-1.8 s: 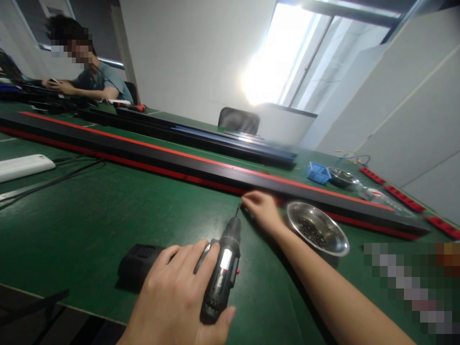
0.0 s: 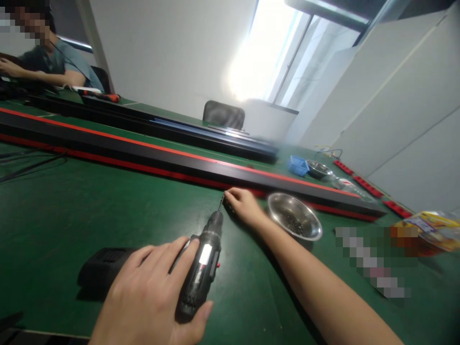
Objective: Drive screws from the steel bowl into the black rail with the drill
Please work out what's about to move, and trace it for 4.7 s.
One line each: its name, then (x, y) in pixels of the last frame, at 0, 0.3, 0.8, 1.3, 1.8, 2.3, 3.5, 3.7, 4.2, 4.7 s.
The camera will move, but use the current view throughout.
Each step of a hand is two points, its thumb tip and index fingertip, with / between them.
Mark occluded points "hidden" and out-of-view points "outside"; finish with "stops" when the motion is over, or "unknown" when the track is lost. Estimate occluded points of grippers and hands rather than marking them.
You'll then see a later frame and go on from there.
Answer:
black cordless drill: (201, 265) (199, 266) (198, 266) (199, 265) (200, 265) (201, 258) (207, 230) (207, 231) (202, 255) (201, 256)
left hand: (196, 292)/(199, 245) (192, 288)/(197, 244) (190, 288)/(197, 244) (194, 290)/(199, 245) (195, 289)/(199, 243) (198, 283)/(200, 240) (211, 253)/(203, 220) (213, 255)/(203, 221) (201, 281)/(199, 236) (199, 282)/(198, 239)
right hand: (225, 192)/(223, 199) (224, 193)/(222, 199) (224, 193)/(221, 196) (225, 191)/(222, 199) (225, 193)/(222, 197) (227, 192)/(225, 195) (282, 218)/(281, 217) (282, 216)/(283, 218) (283, 210)/(281, 213) (225, 188)/(223, 190)

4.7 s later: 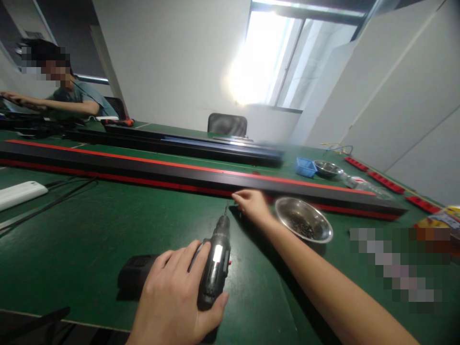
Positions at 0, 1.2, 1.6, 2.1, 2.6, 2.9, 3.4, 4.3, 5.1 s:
black cordless drill: (216, 263) (216, 263) (216, 264) (216, 263) (215, 264) (216, 264) (216, 265) (220, 238) (219, 241)
left hand: (216, 287)/(212, 247) (217, 289)/(213, 247) (217, 287)/(212, 247) (217, 288)/(212, 247) (217, 288)/(211, 246) (217, 288)/(212, 246) (217, 287)/(213, 247) (226, 261)/(215, 228) (225, 265)/(216, 230)
right hand: (233, 197)/(232, 198) (234, 205)/(227, 199) (233, 205)/(227, 196) (233, 205)/(226, 199) (232, 205)/(225, 197) (233, 205)/(226, 198) (232, 204)/(226, 199) (290, 221)/(292, 219) (296, 217)/(293, 217)

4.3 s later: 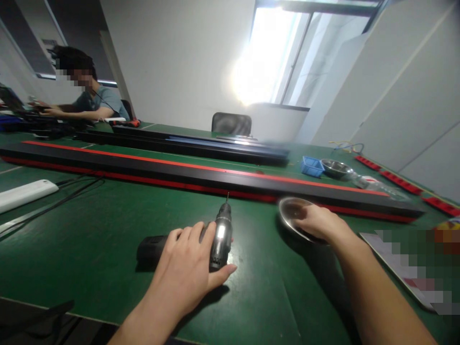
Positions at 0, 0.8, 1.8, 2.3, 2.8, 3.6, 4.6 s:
black cordless drill: (221, 238) (221, 241) (217, 263) stops
left hand: (227, 260)/(216, 227) (226, 265)/(218, 229) (220, 286)/(214, 245) stops
right hand: (294, 221)/(297, 219) (301, 217)/(297, 217) (243, 194)/(242, 199) (231, 197)/(228, 200) (230, 197)/(229, 205) (233, 197)/(230, 207) (231, 194)/(230, 205)

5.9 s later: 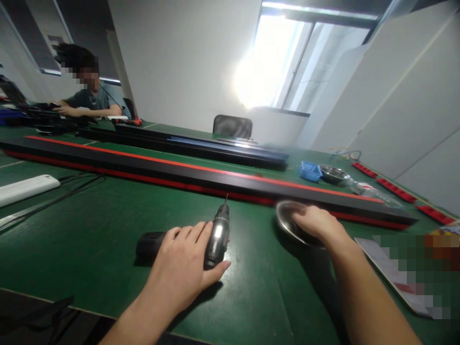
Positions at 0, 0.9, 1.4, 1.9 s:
black cordless drill: (218, 238) (212, 261) stops
left hand: (224, 257)/(215, 227) (213, 282)/(209, 243) stops
right hand: (292, 216)/(297, 218) (258, 197)/(254, 197) (228, 194)/(226, 195) (230, 199)/(226, 198)

